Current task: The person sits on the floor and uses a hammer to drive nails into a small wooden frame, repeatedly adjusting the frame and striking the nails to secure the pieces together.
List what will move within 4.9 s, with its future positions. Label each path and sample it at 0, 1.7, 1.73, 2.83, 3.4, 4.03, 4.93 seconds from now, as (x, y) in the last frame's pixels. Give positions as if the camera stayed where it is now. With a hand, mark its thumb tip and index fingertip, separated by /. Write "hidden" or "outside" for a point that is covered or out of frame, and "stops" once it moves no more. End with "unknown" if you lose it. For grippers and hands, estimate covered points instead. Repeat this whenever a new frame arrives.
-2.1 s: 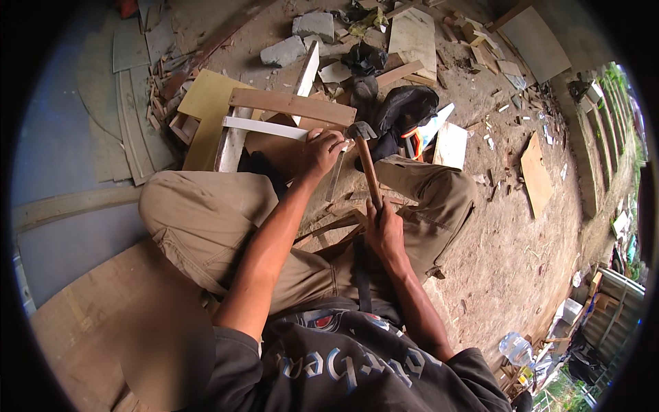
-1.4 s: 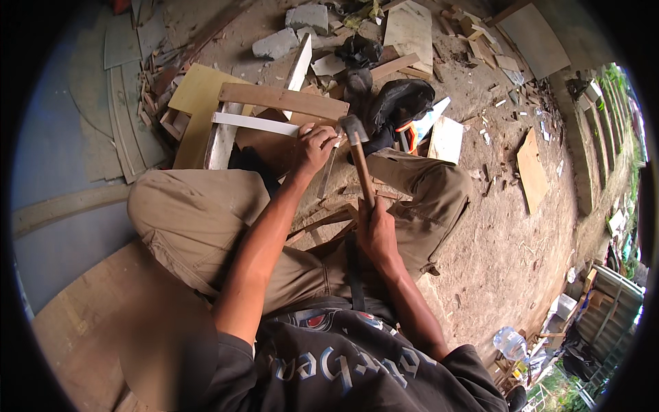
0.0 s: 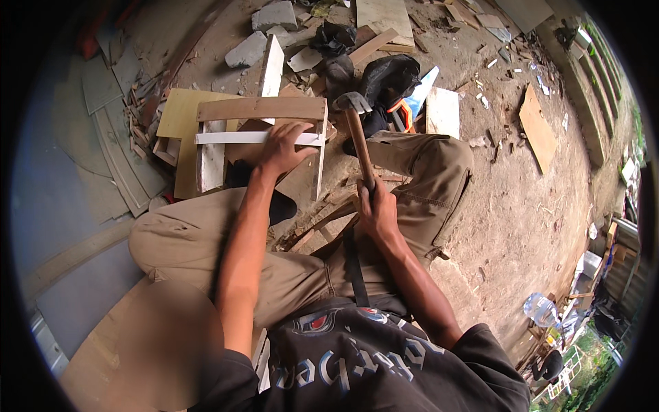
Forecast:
claw hammer with wooden handle: (360, 144) (353, 140) (352, 138) (334, 118) (332, 120) (330, 123) (311, 139)
small wooden frame with white slat: (261, 134) (250, 137) (250, 137) (251, 139) (250, 139) (249, 140) (253, 137)
left hand: (314, 148)/(307, 131) (300, 116)/(286, 113) (301, 116)/(286, 113) (303, 118)/(285, 117) (303, 118)/(284, 117) (298, 121)/(282, 118) (263, 140)/(252, 140)
right hand: (362, 186)/(369, 188) (358, 175)/(362, 186) (357, 175)/(361, 185) (348, 155)/(351, 168) (346, 155)/(350, 169) (343, 158)/(350, 168) (328, 173)/(339, 175)

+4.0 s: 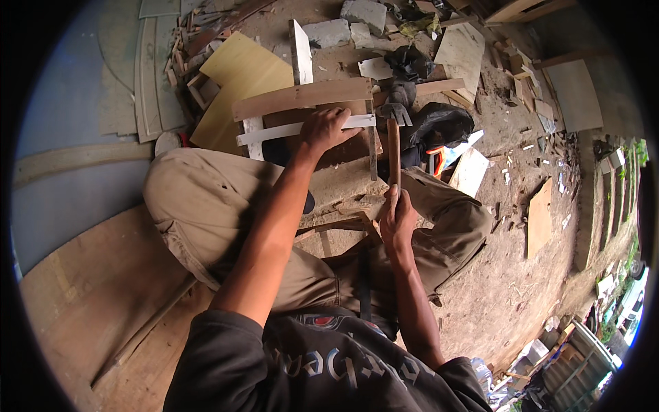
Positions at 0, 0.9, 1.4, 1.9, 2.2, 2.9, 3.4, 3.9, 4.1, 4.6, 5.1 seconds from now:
claw hammer with wooden handle: (394, 150) (366, 154) (366, 157) (370, 158) (365, 156) (403, 127) (387, 136) (422, 139) (423, 127) (415, 120) (412, 113)
small wooden frame with white slat: (303, 124) (306, 121) (309, 123) (311, 124) (310, 122) (306, 120) (311, 117) (327, 117) (322, 118) stops
left hand: (358, 129)/(345, 118) (315, 129)/(304, 123) (308, 126)/(301, 125) (311, 129)/(304, 126) (309, 130)/(305, 120) (265, 156)/(247, 148) (249, 143)/(248, 138) (258, 136)/(258, 131) (257, 132)/(257, 121) (251, 121)/(248, 114) (256, 126)/(252, 112)
right hand: (393, 188)/(391, 197) (368, 192)/(377, 198) (368, 193)/(375, 199) (364, 199)/(378, 194) (368, 190)/(375, 195) (369, 163)/(388, 165) (369, 173)/(382, 173) (391, 155)/(397, 170) (400, 146)/(402, 154) (390, 140)/(395, 148) (391, 144)/(398, 146)

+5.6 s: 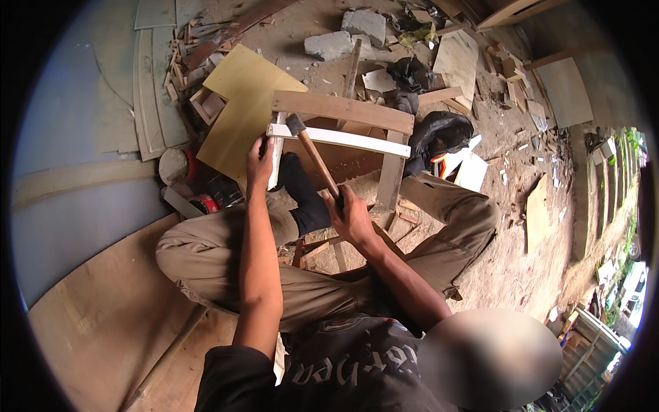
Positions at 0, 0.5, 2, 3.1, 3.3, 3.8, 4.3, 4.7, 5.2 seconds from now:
claw hammer with wooden handle: (318, 162) (427, 123) (431, 135) (427, 134) (427, 142) (427, 138) (420, 135) (426, 142) (435, 149)
left hand: (272, 139)/(270, 135) (273, 136)/(267, 131) (268, 132)/(263, 130) (363, 131)/(359, 128) (360, 130)/(352, 135) (357, 133)/(349, 136) (358, 147)/(351, 143) (362, 141)/(356, 136) (359, 182)/(362, 180)
right hand: (328, 194)/(338, 193) (405, 155)/(412, 162) (411, 157)/(411, 163) (409, 157)/(408, 162) (405, 159)/(404, 165) (399, 154)/(399, 159) (394, 153)/(397, 159) (399, 157)/(398, 161) (404, 158)/(403, 166)

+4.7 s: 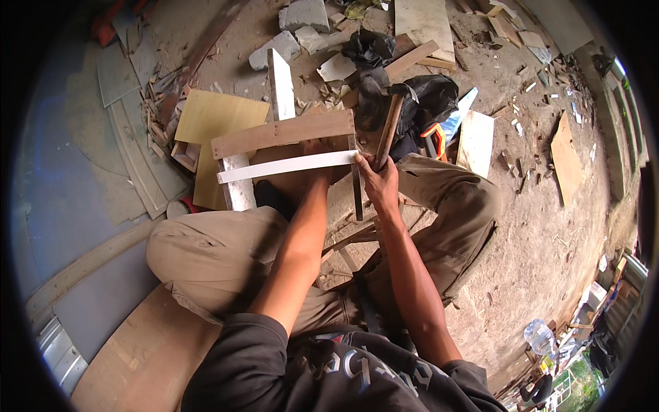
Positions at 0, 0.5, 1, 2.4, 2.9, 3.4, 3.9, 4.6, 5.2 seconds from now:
claw hammer with wooden handle: (390, 127) (404, 131) (392, 137) (395, 148) (379, 178) (379, 182) (390, 177) (396, 180) (388, 195)
left hand: (331, 142)/(324, 139) (321, 198)/(325, 194) (342, 139)/(337, 131) (353, 147)/(352, 142) (357, 147)/(355, 142) (358, 147)/(354, 144) (354, 153)/(347, 137) (330, 135)/(314, 146) (319, 145)/(307, 157)
right hand: (361, 156)/(366, 159) (369, 154)/(373, 161) (356, 168)/(368, 171) (383, 199)/(392, 202) (381, 223)/(390, 228) (384, 222)/(389, 226) (389, 220)/(389, 228) (395, 231)/(388, 236) (390, 233)/(388, 244)

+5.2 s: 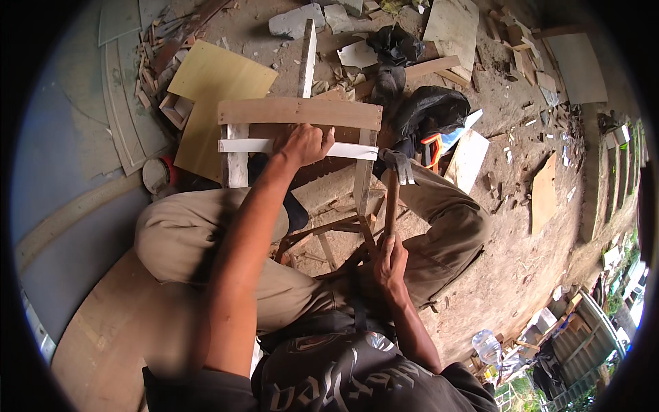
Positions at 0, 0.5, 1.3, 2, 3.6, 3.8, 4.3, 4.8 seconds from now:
claw hammer with wooden handle: (392, 198) (398, 199) (396, 193) (404, 214) (448, 220) (401, 191) (386, 193) (393, 199)
left hand: (331, 132)/(313, 140) (331, 130)/(312, 138) (331, 127)/(313, 135) (333, 129)/(312, 140) (335, 126)/(314, 135) (336, 127)/(315, 136) (337, 123)/(317, 132) (339, 122)/(318, 127)
right hand: (390, 235)/(382, 243) (393, 240)/(386, 243) (388, 235)/(381, 245) (385, 241)/(377, 246) (412, 260)/(391, 255) (395, 228)/(382, 242) (383, 228)/(376, 241) (387, 229)/(376, 246)

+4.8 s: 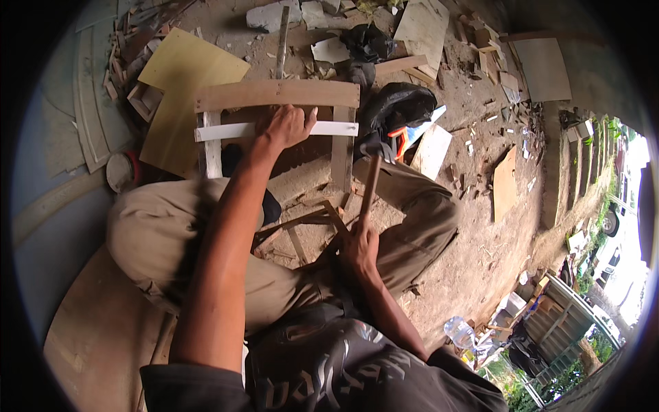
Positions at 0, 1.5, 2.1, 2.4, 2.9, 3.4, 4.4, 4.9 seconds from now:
claw hammer with wooden handle: (371, 185) (362, 162) (365, 156) (368, 148) (380, 158) (442, 156) (439, 132) (443, 140)
small wooden frame with white slat: (277, 123) (278, 118) (276, 117) (280, 115) (277, 115) (310, 126) (393, 102) (393, 102)
left hand: (318, 110)/(295, 116) (316, 103)/(297, 110) (311, 102)/(288, 113) (317, 102)/(295, 105) (305, 125)/(301, 106) (372, 124)/(375, 116) (349, 34)/(348, 31) (350, 34)/(348, 33)
right hand: (366, 215)/(355, 233) (361, 196)/(353, 213) (361, 194)/(351, 209) (360, 184)/(351, 205) (362, 176)/(358, 195) (426, 166)/(417, 180) (445, 151)/(446, 157) (444, 155)/(444, 162)

